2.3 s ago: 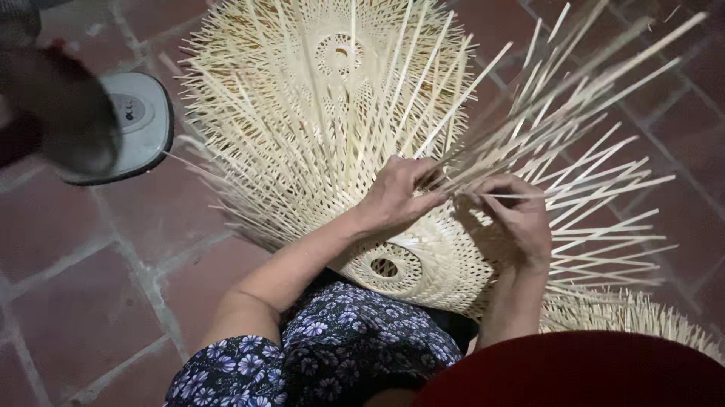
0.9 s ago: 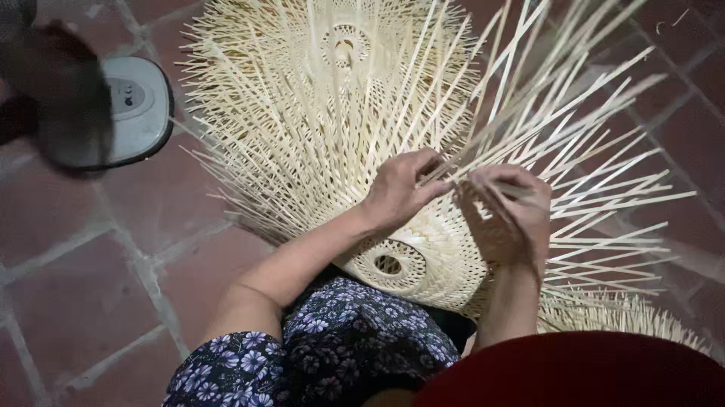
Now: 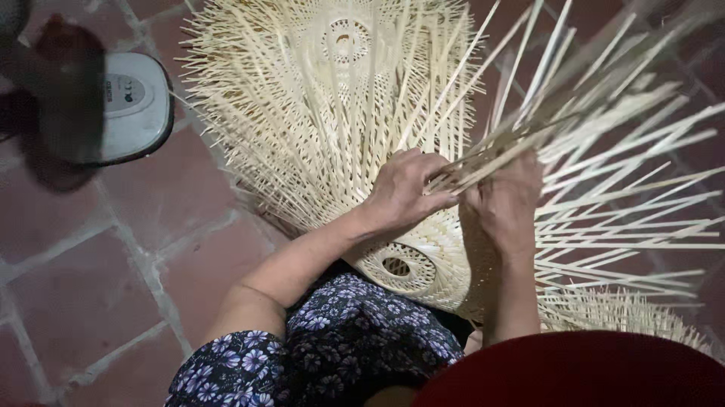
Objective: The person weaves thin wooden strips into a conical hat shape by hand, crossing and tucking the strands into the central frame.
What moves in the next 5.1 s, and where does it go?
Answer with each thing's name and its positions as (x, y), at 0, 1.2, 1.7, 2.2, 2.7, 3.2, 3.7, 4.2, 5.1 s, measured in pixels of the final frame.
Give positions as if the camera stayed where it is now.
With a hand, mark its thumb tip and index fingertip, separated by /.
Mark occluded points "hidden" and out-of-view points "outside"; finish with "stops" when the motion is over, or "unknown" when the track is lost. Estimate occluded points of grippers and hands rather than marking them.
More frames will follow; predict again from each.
partly woven bamboo hat with long loose strips: (439, 218) (445, 217) (444, 218) (451, 214) (454, 220) (454, 222) (457, 220) (460, 227) (465, 224)
left hand: (457, 198)/(449, 179) (448, 185)/(447, 186) (458, 191)/(451, 179) (448, 179)/(445, 146) (460, 198)/(456, 143) (467, 204)/(466, 181) (464, 196)/(460, 186) (474, 195)/(484, 193) (473, 202)/(462, 193)
right hand: (471, 177)/(481, 174) (474, 167)/(485, 159) (488, 185)/(491, 180) (492, 173)/(508, 169) (506, 187)/(513, 184) (494, 173)/(499, 174) (507, 193)/(518, 186) (478, 180)/(487, 178) (501, 179)/(502, 172)

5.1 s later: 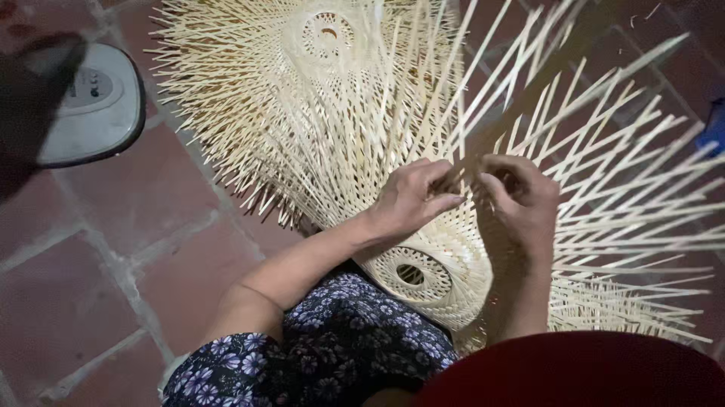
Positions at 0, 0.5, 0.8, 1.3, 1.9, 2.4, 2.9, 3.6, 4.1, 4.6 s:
partly woven bamboo hat with long loose strips: (451, 224) (491, 218) (506, 196) (445, 239) (441, 244) (468, 255) (525, 271) (505, 259) (500, 248) (497, 253)
left hand: (458, 202)/(448, 194) (442, 179)/(437, 177) (466, 166)/(466, 164) (455, 201)/(452, 196) (448, 220)/(443, 211) (449, 234)/(444, 220) (520, 250)/(514, 245) (514, 240)/(515, 239) (506, 231)/(501, 210) (502, 246)/(505, 241)
right hand: (485, 180)/(486, 173) (527, 175)/(515, 167) (545, 155)/(551, 127) (467, 227)/(458, 225) (470, 224)/(473, 210) (497, 231)/(497, 220) (554, 227)/(553, 227) (535, 226)/(534, 218) (546, 229)/(547, 222) (491, 216)/(498, 209)

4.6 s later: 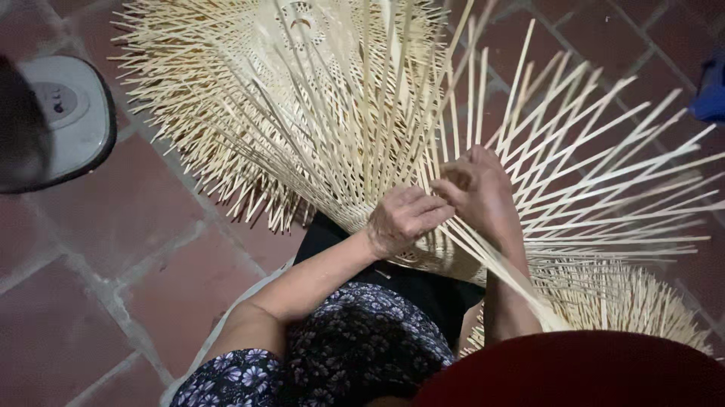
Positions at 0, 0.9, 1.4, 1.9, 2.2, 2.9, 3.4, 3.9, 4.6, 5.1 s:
partly woven bamboo hat with long loose strips: (444, 220) (445, 203) (445, 218) (449, 227) (448, 225) (450, 226) (449, 224) (452, 228) stops
left hand: (446, 213)/(449, 208) (420, 172)/(416, 172) (450, 192)/(440, 164) (466, 217)/(463, 155) (457, 209)/(455, 180) (472, 205)/(465, 201) (463, 204)/(459, 182) (473, 205)/(470, 202) (469, 199)/(460, 193) (469, 204)/(463, 203)
right hand: (437, 185)/(444, 176) (485, 167)/(491, 158) (485, 178)/(486, 163) (482, 192)/(486, 186) (514, 226)/(517, 211) (475, 183)/(474, 176) (494, 190)/(500, 184) (467, 186)/(474, 186) (489, 185)/(493, 182) (471, 169)/(477, 162)

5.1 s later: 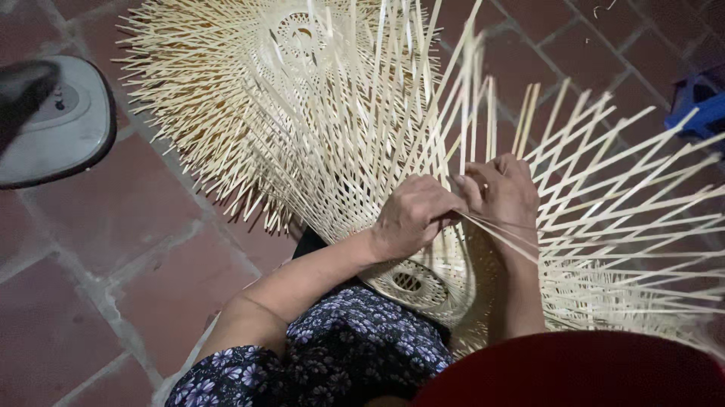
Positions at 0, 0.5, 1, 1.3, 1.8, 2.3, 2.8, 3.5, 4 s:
partly woven bamboo hat with long loose strips: (450, 235) (445, 232) (443, 230) (445, 231) (447, 234) (447, 233) (447, 232) (447, 230) (439, 189)
left hand: (464, 211)/(457, 210) (453, 197)/(453, 175) (454, 204)/(445, 166) (452, 214)/(445, 186) (454, 203)/(451, 205) (461, 206)/(453, 201) (455, 204)/(448, 195) (450, 200)/(446, 186) (406, 140)/(402, 133)
right hand: (466, 179)/(471, 172) (471, 183)/(476, 167) (470, 190)/(478, 178) (503, 209)/(503, 202) (458, 184)/(465, 179) (460, 181)/(464, 172) (481, 184)/(485, 174) (469, 183)/(472, 174) (467, 133)/(475, 129)

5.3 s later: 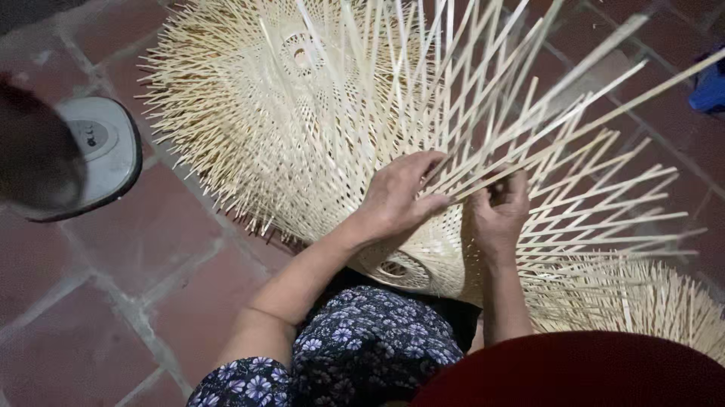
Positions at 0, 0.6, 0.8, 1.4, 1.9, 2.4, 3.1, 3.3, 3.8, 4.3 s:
left hand: (447, 199)/(440, 167) (449, 197)/(445, 201) (446, 202)/(436, 197) (448, 195)/(437, 198) (450, 201)/(439, 198) (449, 204)/(445, 207) (445, 202)/(444, 201) (443, 196)/(440, 190) (446, 181)/(457, 159) (441, 187)/(443, 183)
right hand: (476, 177)/(486, 173) (456, 180)/(461, 177) (484, 193)/(490, 190) (473, 180)/(480, 172) (483, 199)/(491, 193) (454, 192)/(464, 163) (450, 191)/(460, 165) (453, 189)/(458, 184) (457, 184)/(461, 178) (466, 176)/(468, 172)

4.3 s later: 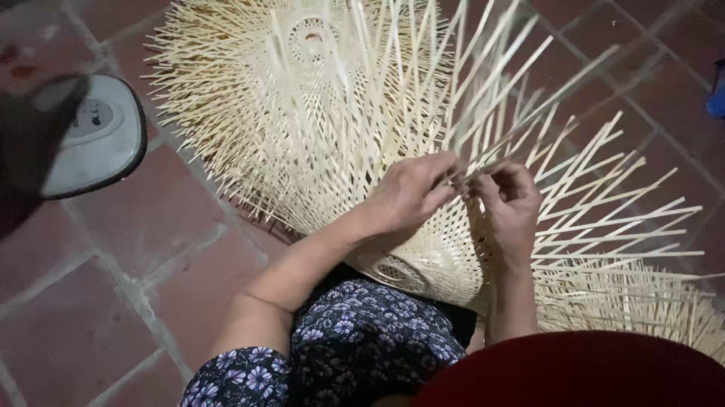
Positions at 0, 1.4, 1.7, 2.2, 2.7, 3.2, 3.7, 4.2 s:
partly woven bamboo hat with long loose strips: (442, 224) (426, 217) (427, 216) (428, 222) (428, 221) (428, 220) (427, 218) (421, 219)
left hand: (452, 184)/(455, 180) (430, 165)/(438, 135) (441, 186)/(440, 166) (443, 213)/(448, 172) (448, 209)/(447, 190) (446, 203)/(450, 175) (450, 201)/(443, 182) (449, 201)/(442, 183)
right hand: (478, 175)/(480, 171) (464, 181)/(471, 179) (471, 183)/(478, 182) (474, 181)/(482, 173) (472, 185)/(477, 178) (475, 197)/(475, 182) (476, 178)/(486, 181) (448, 192)/(457, 186)

